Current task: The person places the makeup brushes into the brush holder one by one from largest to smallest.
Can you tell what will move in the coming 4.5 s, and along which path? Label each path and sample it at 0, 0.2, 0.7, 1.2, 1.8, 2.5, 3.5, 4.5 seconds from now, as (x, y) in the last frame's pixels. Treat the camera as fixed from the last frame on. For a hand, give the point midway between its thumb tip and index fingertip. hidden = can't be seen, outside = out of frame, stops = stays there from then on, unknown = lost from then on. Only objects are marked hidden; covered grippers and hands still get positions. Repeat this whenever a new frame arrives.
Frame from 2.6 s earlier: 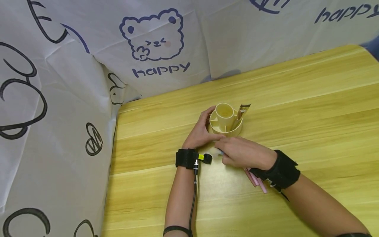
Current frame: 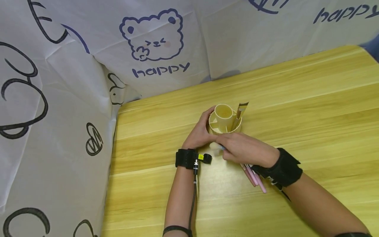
blue makeup brush with white bristles: (221, 148) (221, 147) (221, 147) (222, 147) (222, 147) (225, 141) (231, 120) (229, 122)
right hand: (215, 144) (215, 145) (216, 145) (216, 144) (216, 143) (221, 142) (225, 122) (224, 122)

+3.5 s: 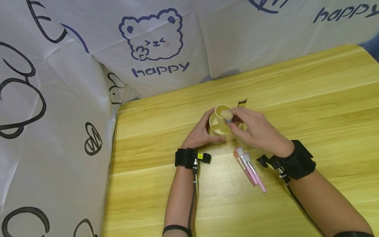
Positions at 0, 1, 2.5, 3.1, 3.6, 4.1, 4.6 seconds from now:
blue makeup brush with white bristles: (231, 120) (228, 121) (224, 131) (224, 131) (226, 131) stops
right hand: (225, 122) (224, 122) (224, 131) (224, 133) (223, 140) (224, 155) (227, 161)

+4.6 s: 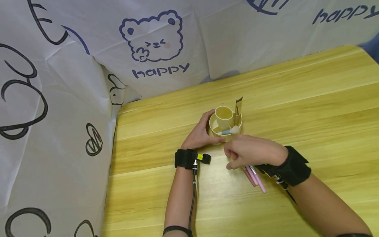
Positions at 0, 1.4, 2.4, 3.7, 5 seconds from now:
pink makeup brush with orange bristles: (248, 174) (248, 174) (245, 171) (244, 167) (225, 152)
right hand: (227, 161) (235, 159) (237, 158) (234, 158) (222, 153)

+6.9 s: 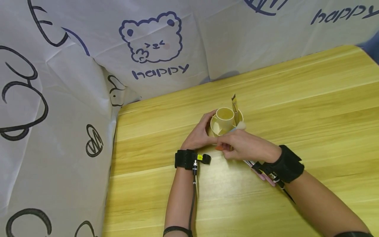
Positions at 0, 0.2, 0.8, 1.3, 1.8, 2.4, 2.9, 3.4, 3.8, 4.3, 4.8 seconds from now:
pink makeup brush with orange bristles: (224, 148) (224, 148) (224, 147) (225, 145) (226, 144) (226, 144) (226, 143) (226, 143) (226, 141) stops
right hand: (220, 150) (219, 150) (220, 150) (220, 148) (221, 146) (221, 146) (221, 145) (221, 145) (221, 145) stops

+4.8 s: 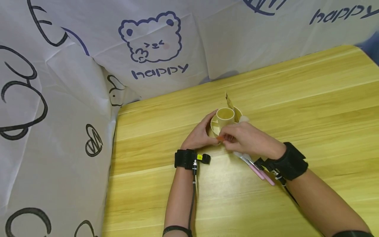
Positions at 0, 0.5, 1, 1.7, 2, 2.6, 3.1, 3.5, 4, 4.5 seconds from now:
pink makeup brush with orange bristles: (225, 138) (226, 137) (226, 135) (228, 130) (228, 128) (231, 123) (229, 123) (222, 126) stops
right hand: (220, 141) (221, 139) (221, 137) (221, 132) (221, 130) (225, 125) (221, 125) (217, 129) stops

